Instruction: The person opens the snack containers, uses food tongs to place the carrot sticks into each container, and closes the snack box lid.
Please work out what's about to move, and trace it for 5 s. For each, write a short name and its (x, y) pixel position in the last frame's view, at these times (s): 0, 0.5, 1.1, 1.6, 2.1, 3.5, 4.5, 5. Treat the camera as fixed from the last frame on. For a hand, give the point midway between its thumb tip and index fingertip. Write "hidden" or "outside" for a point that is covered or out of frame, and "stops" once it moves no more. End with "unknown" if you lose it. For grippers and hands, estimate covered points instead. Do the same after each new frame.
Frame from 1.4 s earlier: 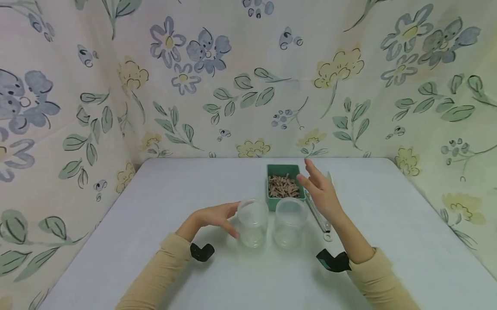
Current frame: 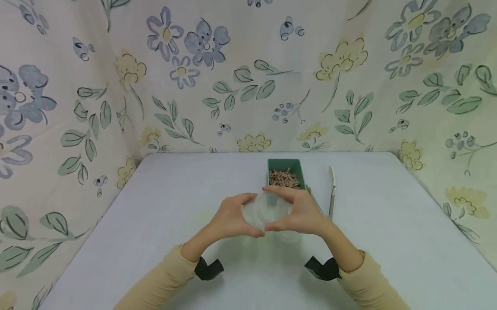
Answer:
clear plastic jar: (256, 215) (252, 192) (254, 212) (249, 218) (249, 208) (249, 209) (250, 203) (250, 203)
clear round lid: (270, 208) (268, 187) (271, 201) (275, 218) (254, 258) (251, 265) stops
clear plastic jar: (290, 233) (290, 233) (290, 233) (290, 233) (290, 233) (289, 218) (269, 240) (267, 244)
clear round lid: (292, 205) (292, 205) (292, 205) (292, 205) (292, 205) (290, 204) (292, 235) (285, 231)
left hand: (261, 215) (252, 190) (257, 210) (251, 218) (247, 205) (248, 209) (262, 226) (272, 244)
right hand: (264, 207) (269, 186) (267, 203) (268, 219) (248, 263) (286, 206) (286, 235) (282, 229)

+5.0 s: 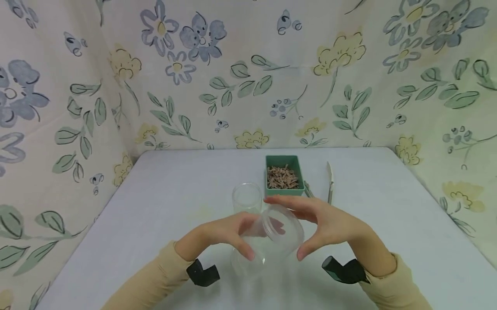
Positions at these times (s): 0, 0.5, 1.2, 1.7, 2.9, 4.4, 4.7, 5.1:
clear plastic jar: (264, 242) (257, 210) (256, 232) (254, 261) (292, 212) (290, 207) stops
clear round lid: (283, 227) (278, 204) (275, 221) (281, 243) (308, 256) (286, 256) stops
left hand: (270, 241) (257, 210) (259, 230) (262, 259) (292, 215) (287, 210) (279, 223) (260, 225)
right hand: (280, 226) (280, 191) (269, 219) (277, 248) (301, 257) (295, 245) (329, 198) (337, 181)

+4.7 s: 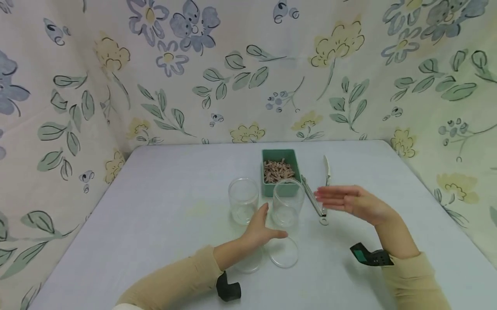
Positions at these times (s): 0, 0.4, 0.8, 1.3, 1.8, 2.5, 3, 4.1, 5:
clear plastic jar: (243, 201) (243, 201) (243, 201) (243, 202) (241, 196) (231, 190) (236, 194) stops
metal tongs with white tips: (318, 190) (318, 190) (318, 191) (318, 192) (324, 184) (309, 164) (306, 163) (303, 164) (302, 168)
left hand: (276, 219) (258, 222) (224, 193) (242, 197) (240, 196) (229, 189) (234, 193) stops
right hand: (328, 194) (334, 176) (319, 178) (319, 179) (325, 179) (307, 165) (296, 166) (294, 172) (293, 175)

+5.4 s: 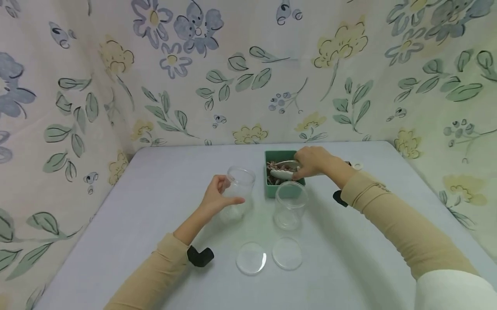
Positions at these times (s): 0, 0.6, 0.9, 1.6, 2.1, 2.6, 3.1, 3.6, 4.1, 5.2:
clear plastic jar: (237, 193) (241, 184) (244, 178) (249, 172) (258, 169) (258, 172) (259, 171) (259, 174) (258, 176) (250, 182)
metal tongs with white tips: (309, 168) (320, 166) (323, 164) (324, 155) (317, 155) (312, 155) (310, 159) (312, 161) (304, 161) (317, 155)
bunch of brownish carrot sticks: (278, 169) (282, 164) (284, 161) (286, 149) (276, 148) (272, 150) (270, 156) (270, 165) (264, 173) (251, 188)
left hand: (235, 190) (240, 180) (242, 173) (249, 167) (256, 165) (258, 168) (260, 169) (260, 172) (262, 172) (247, 181)
right hand: (298, 174) (308, 172) (310, 169) (315, 155) (309, 153) (303, 155) (301, 159) (303, 163) (291, 168) (307, 161)

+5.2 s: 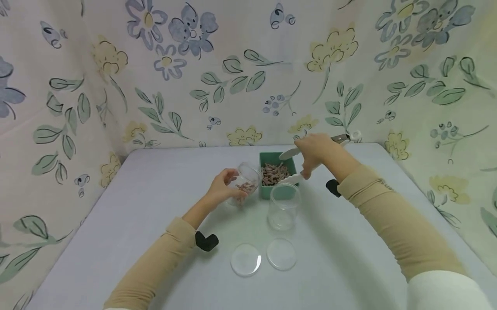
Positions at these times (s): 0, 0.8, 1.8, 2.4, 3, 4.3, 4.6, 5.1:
clear plastic jar: (245, 183) (246, 184) (246, 183) hidden hidden (250, 169) stops
metal tongs with white tips: (310, 156) (298, 158) (297, 159) (298, 165) (301, 164) (313, 151) stops
bunch of brownish carrot sticks: (245, 189) (246, 187) (246, 187) hidden hidden (249, 174) stops
bunch of brownish carrot sticks: hidden hidden hidden (271, 171) (270, 169) (269, 152) (267, 157) (269, 162)
right hand: (301, 162) (292, 168) (292, 169) (293, 174) (293, 171) (300, 154) (297, 156) (297, 159)

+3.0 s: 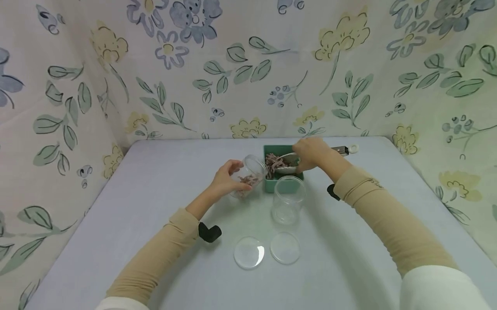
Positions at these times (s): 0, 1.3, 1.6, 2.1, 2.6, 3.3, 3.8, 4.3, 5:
clear plastic jar: hidden (254, 163) (254, 164) (254, 165) (256, 164) (257, 168) (254, 173) (252, 175) (246, 184)
metal tongs with white tips: (307, 158) (320, 145) (316, 147) (317, 146) (314, 147) (308, 148) (305, 148) (311, 140) (320, 145)
bunch of brownish carrot sticks: (274, 163) (274, 146) (272, 151) (274, 156) (275, 158) (270, 164) (266, 168) (257, 173) (248, 189)
right hand: (299, 165) (306, 148) (303, 150) (303, 153) (302, 151) (292, 157) (291, 156) (295, 145) (307, 147)

